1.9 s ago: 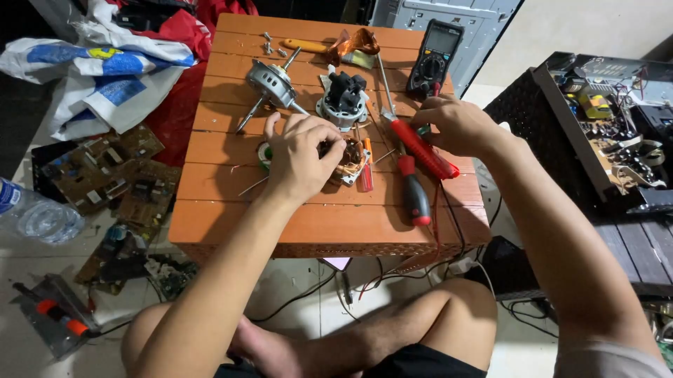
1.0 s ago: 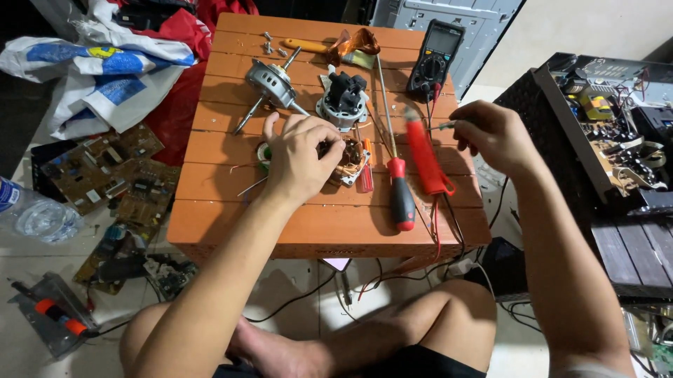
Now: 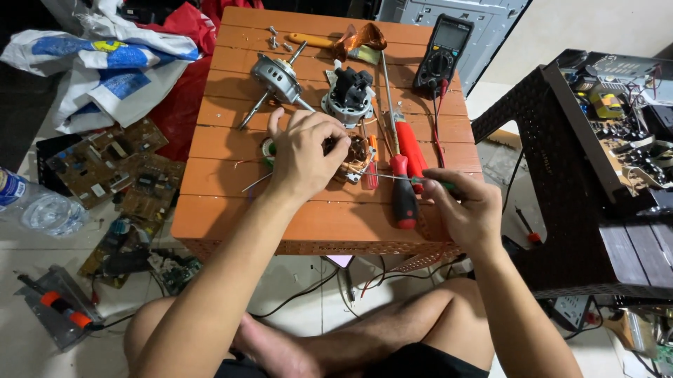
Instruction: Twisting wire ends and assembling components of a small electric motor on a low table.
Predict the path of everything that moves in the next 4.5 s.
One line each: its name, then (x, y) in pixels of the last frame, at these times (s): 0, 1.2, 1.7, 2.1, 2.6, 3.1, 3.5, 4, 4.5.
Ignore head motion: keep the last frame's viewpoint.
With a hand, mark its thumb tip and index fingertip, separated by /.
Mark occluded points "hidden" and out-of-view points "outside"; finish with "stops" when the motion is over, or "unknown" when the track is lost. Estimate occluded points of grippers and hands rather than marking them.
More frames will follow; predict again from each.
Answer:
small green-handled screwdriver: (429, 182) (416, 190) hidden hidden hidden hidden hidden hidden hidden
small translucent red screwdriver: (370, 168) (370, 168) (370, 168) (370, 168) (370, 168) (370, 168) (370, 168) (370, 168) (370, 188)
small orange-handled tool: (372, 143) (372, 143) (372, 143) (372, 143) (372, 143) (372, 143) (372, 143) (372, 143) (386, 145)
right hand: (425, 182)/(421, 173) (429, 182)/(420, 190) (419, 172)/(427, 164) (346, 180)/(362, 177) (357, 181)/(365, 179) (430, 167)/(431, 157) (431, 177)/(434, 163) (374, 184)/(387, 173) (375, 186)/(392, 167)

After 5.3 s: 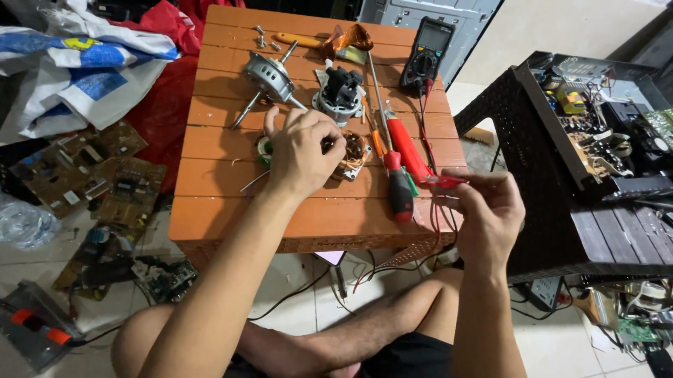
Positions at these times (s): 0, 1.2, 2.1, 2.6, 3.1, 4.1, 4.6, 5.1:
small translucent red screwdriver: (437, 182) (420, 187) (419, 186) (399, 190) (460, 169) hidden hidden hidden
left hand: (342, 138)/(338, 143) (342, 139)/(339, 145) (341, 140)/(339, 145) (342, 140)/(339, 146) (342, 141)/(340, 147) (344, 144)/(340, 149) (341, 141)/(341, 147) (344, 173)/(351, 165)
right hand: (459, 184)/(474, 180) (441, 181)/(436, 181) (430, 190)/(423, 181) (413, 190)/(405, 180) (467, 170)/(467, 164) (352, 180)/(362, 184) (345, 285)/(347, 282) (373, 290)/(374, 291)

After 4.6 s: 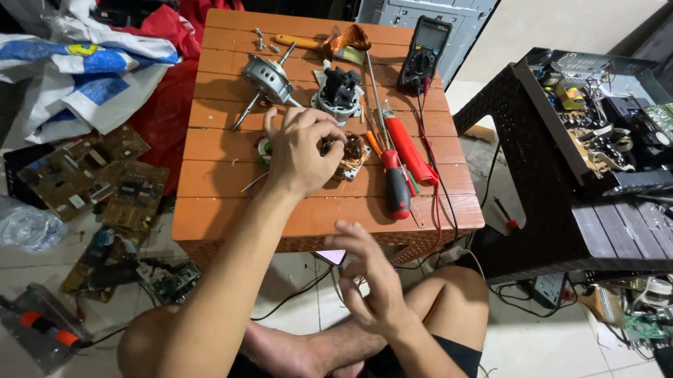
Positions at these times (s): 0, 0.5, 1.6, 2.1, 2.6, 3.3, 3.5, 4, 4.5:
left hand: (339, 141)/(339, 147) (343, 172)/(350, 164) (345, 172)/(351, 163) (342, 171)/(351, 156) (342, 169)/(348, 163) stops
right hand: (345, 282)/(347, 279) (373, 287)/(375, 288) (339, 8)/(338, 19) (344, 27)/(339, 38) (367, 23)/(362, 16) (419, 23)/(414, 29) outside/(436, 10) (375, 116)/(356, 118) (404, 47)/(400, 47)

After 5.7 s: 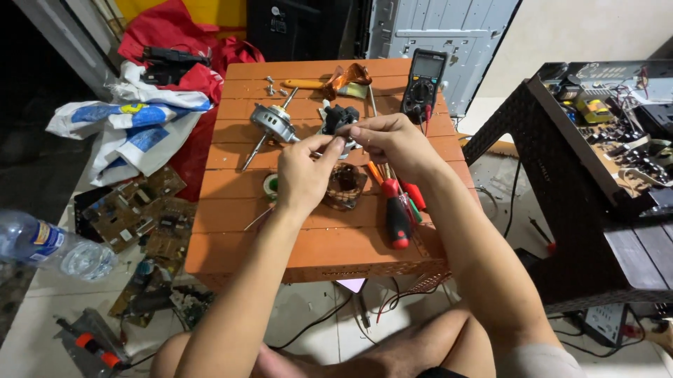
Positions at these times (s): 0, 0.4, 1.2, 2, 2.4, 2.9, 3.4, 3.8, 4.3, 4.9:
thin wire strand: (345, 136) (348, 141) (351, 155) (349, 172) stops
left hand: (344, 143)/(345, 144) (346, 148)/(345, 146) (347, 146)/(349, 139) (343, 158)/(340, 160) (344, 161)/(340, 166) (338, 161)/(334, 168) stops
right hand: (354, 133)/(346, 133) (348, 133)/(340, 127) (341, 164)/(342, 162) (356, 180)/(352, 178) (356, 183)/(351, 181) (352, 178)/(346, 174) stops

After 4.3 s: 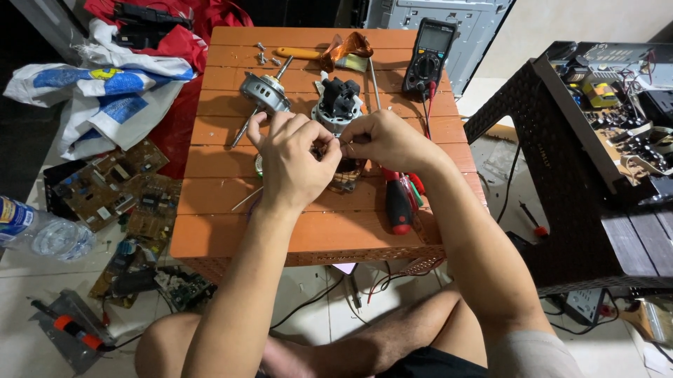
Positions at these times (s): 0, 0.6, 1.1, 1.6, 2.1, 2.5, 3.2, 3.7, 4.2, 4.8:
left hand: (331, 137)/(328, 144) (332, 140)/(329, 147) (336, 143)/(334, 149) (337, 150)/(334, 150) (341, 150)/(337, 155) (341, 150)/(337, 155) (343, 176)/(347, 174) (343, 184)/(346, 184) (341, 181)/(342, 168) (350, 160)/(341, 159)
right hand: (347, 156)/(344, 154) (348, 159)/(345, 158) (344, 164)/(353, 168) (359, 156)/(354, 152) (346, 201)/(361, 183) (347, 186)/(358, 191) (391, 284)/(388, 288) (377, 146)/(377, 154) (343, 61)/(338, 68) (361, 47)/(355, 57)

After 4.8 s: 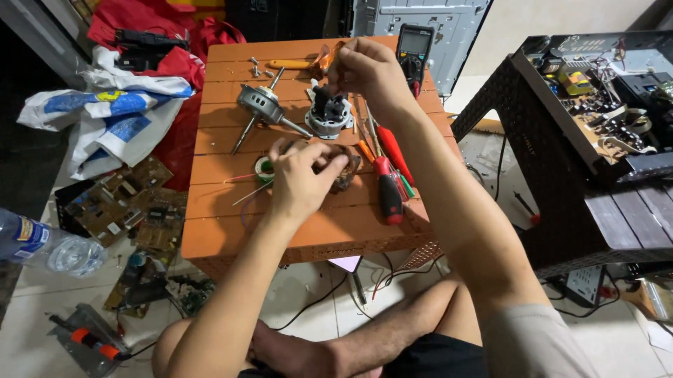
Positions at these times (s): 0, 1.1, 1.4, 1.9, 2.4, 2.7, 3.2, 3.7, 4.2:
left hand: (343, 157)/(335, 157) (318, 97)/(320, 101) (321, 100)/(318, 103) (321, 98)/(319, 100) (330, 104)/(327, 105) (329, 99)/(333, 107) (348, 127)/(342, 112) (336, 118)/(337, 116) (334, 126)/(336, 129)
right hand: (346, 53)/(341, 63) (348, 131)/(353, 129) (377, 84)/(369, 80) (338, 122)/(338, 120) (334, 133)/(332, 129) (335, 124)/(335, 120) (348, 108)/(350, 103) (346, 107)/(349, 107) (346, 114)/(348, 115)

